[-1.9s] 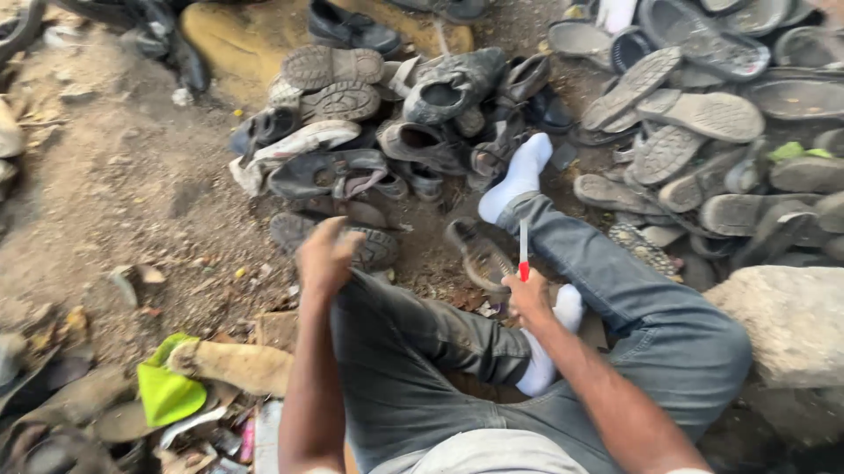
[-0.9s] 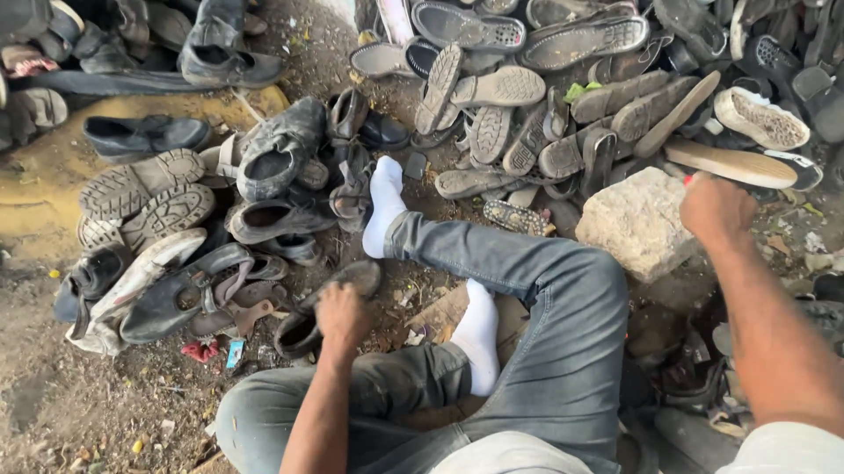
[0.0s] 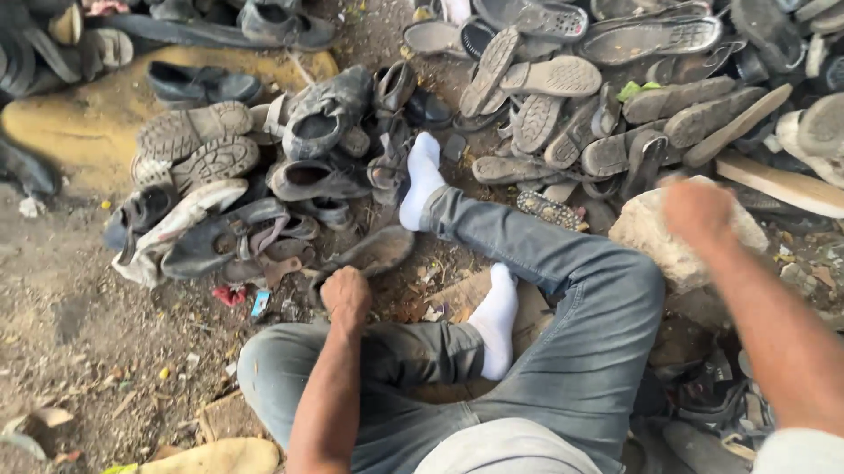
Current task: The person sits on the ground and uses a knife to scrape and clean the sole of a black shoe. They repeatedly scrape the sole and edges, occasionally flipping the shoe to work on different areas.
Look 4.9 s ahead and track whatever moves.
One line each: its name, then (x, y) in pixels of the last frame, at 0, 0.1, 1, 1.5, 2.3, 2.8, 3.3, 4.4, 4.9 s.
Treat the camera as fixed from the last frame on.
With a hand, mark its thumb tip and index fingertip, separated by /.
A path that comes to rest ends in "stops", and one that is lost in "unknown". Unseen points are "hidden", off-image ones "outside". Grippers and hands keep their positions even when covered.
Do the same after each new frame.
red-handled knife: hidden hidden (397, 266) (401, 273) (393, 281) (389, 307) (406, 319) hidden (437, 254)
dusty dark shoe with treaded sole: (365, 261) (372, 257) (389, 249) (390, 249) (388, 253) (387, 253) (402, 259) (390, 261) (362, 262)
left hand: (355, 281)/(354, 284) (362, 280)/(360, 278) (390, 276)/(390, 276) (391, 288)/(392, 277) (380, 274)/(378, 264) (386, 270)/(382, 263) (396, 271)/(395, 265) (450, 294)/(444, 289) (414, 257)/(420, 250)
right hand: (671, 206)/(670, 208) (672, 203)/(673, 208) (409, 275)/(408, 273) (417, 284)/(412, 278) (401, 290)/(405, 297) (396, 313)/(395, 312) (405, 329)/(403, 337) (461, 291)/(464, 291) (433, 252)/(432, 251)

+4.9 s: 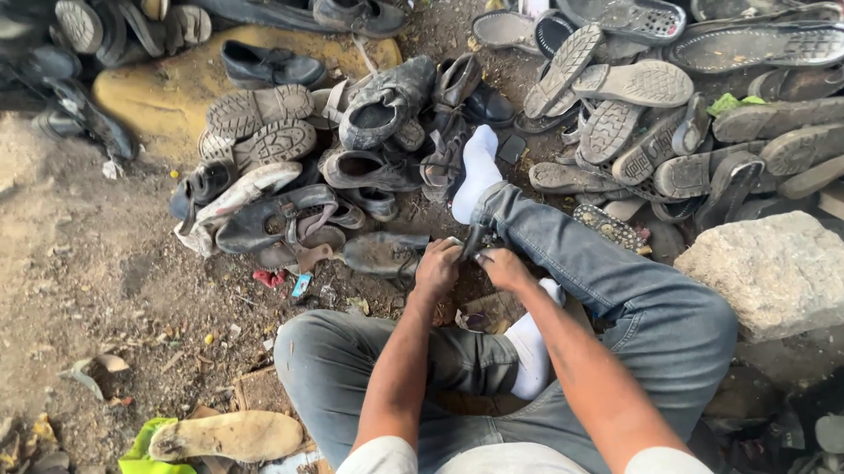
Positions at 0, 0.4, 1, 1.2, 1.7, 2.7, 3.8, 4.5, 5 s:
red-handled knife: (479, 257) (482, 267) (474, 272) (475, 279) (463, 272) (464, 243) (450, 274) (476, 284) (480, 267)
dusty dark shoe with treaded sole: (402, 255) (400, 259) (399, 259) (398, 259) (391, 265) (405, 266) (402, 265) (422, 256) (433, 267)
left hand: (455, 257)/(462, 250) (458, 256)/(455, 247) (458, 256)/(456, 248) (455, 251)/(451, 244) (447, 240)/(445, 237) (453, 244)/(446, 237) (433, 239)/(434, 236) (442, 201)/(434, 204) (442, 232)/(441, 234)
right hand: (475, 254)/(474, 252) (485, 269)/(490, 272) (477, 274)/(482, 279) (475, 280)/(478, 284) (464, 278)/(468, 281) (460, 243)/(461, 241) (450, 278)/(454, 282) (477, 291)/(480, 291) (487, 274)/(489, 273)

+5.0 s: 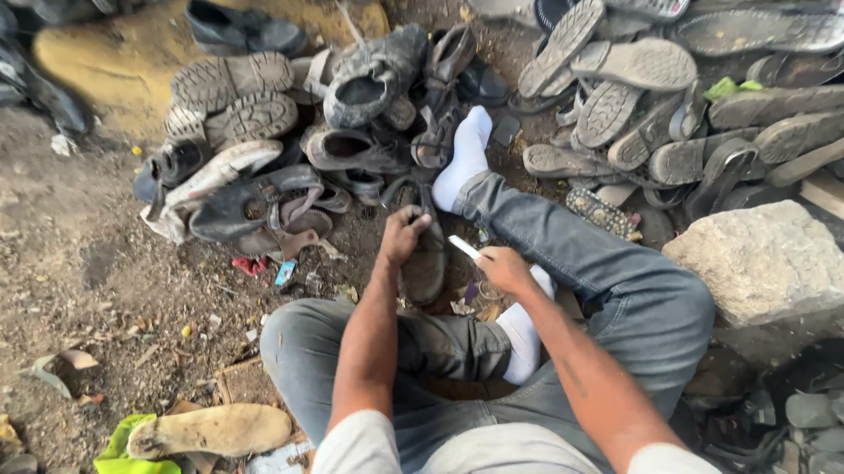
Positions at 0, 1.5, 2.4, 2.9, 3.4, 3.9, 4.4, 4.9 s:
red-handled knife: (468, 250) (433, 333) (499, 289) (484, 308) (450, 307) (460, 223) (446, 233) (449, 255)
dusty dark shoe with treaded sole: (421, 250) (434, 247) (429, 248) (431, 248) (431, 257) (432, 257) (428, 267) (428, 273)
left hand: (430, 214)/(429, 217) (426, 197)/(418, 203) (471, 284)/(475, 274) (478, 279)/(472, 276) (475, 272)/(474, 266) (434, 233)/(416, 219) (426, 234)/(422, 236) (420, 242)/(418, 242)
right hand: (475, 257)/(477, 256) (440, 344)/(446, 353) (502, 300)/(502, 301) (484, 310)/(487, 308) (452, 319)/(453, 323) (479, 235)/(472, 223) (454, 237)/(441, 226) (463, 265)/(445, 251)

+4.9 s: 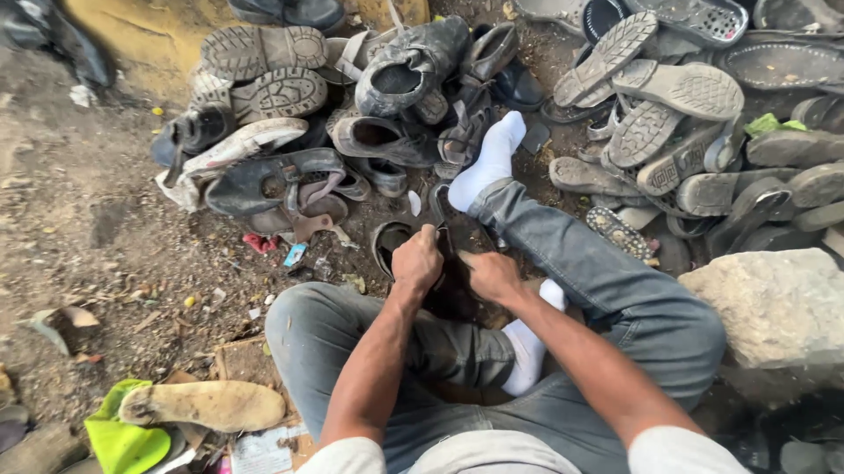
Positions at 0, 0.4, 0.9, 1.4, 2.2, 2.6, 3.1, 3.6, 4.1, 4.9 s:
red-handled knife: (458, 254) (463, 261) (465, 299) (481, 246) outside (540, 206) (477, 252) (427, 232) (436, 244) (434, 256)
dusty dark shoe with treaded sole: (435, 270) (432, 275) (410, 277) hidden hidden hidden hidden hidden hidden hidden
brown detached sole with dark rim: hidden hidden (462, 239) (462, 239) (801, 111) hidden hidden hidden hidden hidden
black lace-up shoe: (384, 140) (384, 140) (384, 140) (384, 140) (380, 141) (408, 236) (422, 215) (427, 220) stops
left hand: (431, 238)/(428, 237) (428, 241)/(421, 243) (394, 248)/(389, 249) (8, 399)/outside (377, 160)/(378, 152) (398, 261)/(392, 254) (413, 241)/(414, 234) (426, 248)/(424, 250) (423, 253)/(425, 251) (423, 243)/(420, 235)
right hand: (471, 266)/(454, 250) (475, 268)/(468, 255) (472, 306)/(464, 291) (480, 265)/(497, 267) (795, 170)/(804, 183) (533, 221)/(536, 230) (484, 266)/(487, 269) (446, 247)/(445, 248) (454, 265)/(451, 262) (434, 259)/(439, 266)

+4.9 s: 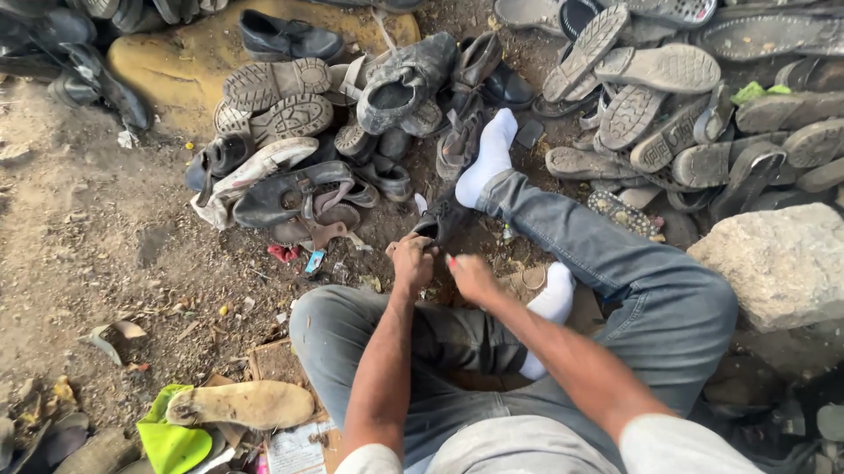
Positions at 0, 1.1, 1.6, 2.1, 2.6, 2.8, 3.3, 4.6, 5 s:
red-handled knife: (447, 259) (474, 293) (488, 286) (475, 296) (568, 273) (607, 264) (708, 239) (538, 263) (491, 242)
black lace-up shoe: (438, 225) (460, 235) (475, 238) (469, 239) (473, 234) (475, 231) (478, 228) (415, 235) (416, 238)
left hand: (435, 247)/(432, 240) (482, 256)/(483, 251) (492, 249)/(496, 245) (473, 240)/(479, 238) (479, 273)/(484, 267) (483, 275)/(487, 264) (483, 264)/(491, 255) (463, 233)/(470, 225) (461, 226)/(465, 217)
right hand: (448, 262)/(454, 269) (478, 297)/(481, 294) (485, 299)/(487, 298) (481, 304)/(483, 303) (787, 259)/(788, 260) (752, 269)/(753, 272) (740, 244)/(745, 247) (554, 279)/(550, 266) (500, 247)/(498, 243)

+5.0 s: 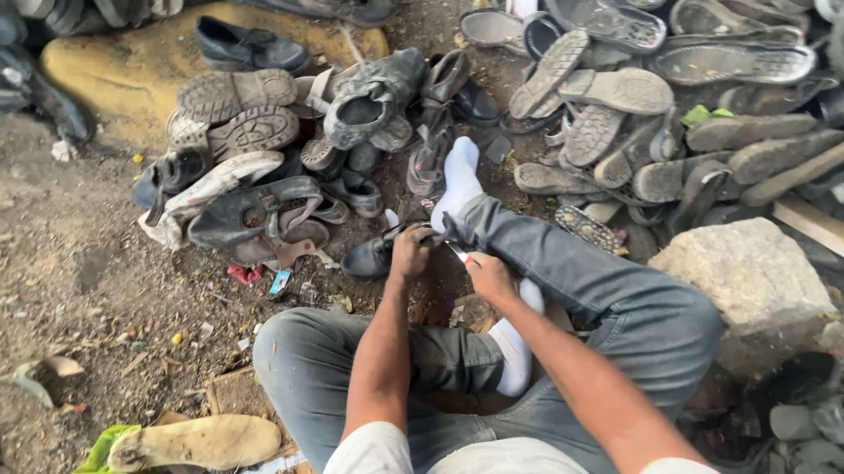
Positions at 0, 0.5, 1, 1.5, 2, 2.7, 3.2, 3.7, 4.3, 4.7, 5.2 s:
red-handled knife: (462, 255) (456, 261) (437, 272) (434, 285) (432, 278) (429, 267) (405, 296) (417, 303) (432, 313) (443, 320) (446, 305)
black lace-up shoe: (386, 253) (382, 260) (380, 264) (385, 266) (398, 259) (393, 248) (388, 243) (402, 243) (410, 237) (417, 249) (426, 253)
left hand: (432, 240)/(436, 231) (434, 244)/(436, 235) (428, 248)/(425, 240) (424, 235)/(419, 228) (423, 256)/(417, 242) (420, 246)/(414, 239) (412, 241)/(407, 238) (419, 267)/(394, 229) (425, 244)/(408, 245) (418, 234)/(411, 241) (417, 244)/(421, 250)
right hand: (471, 260)/(468, 256) (462, 265)/(459, 257) (441, 275)/(441, 272) (438, 282)/(433, 267) (446, 274)/(439, 260) (426, 267)/(425, 263) (413, 301)/(409, 295) (416, 306)/(415, 300) (442, 307)/(443, 306) (445, 324)/(448, 327) (444, 315)/(446, 314)

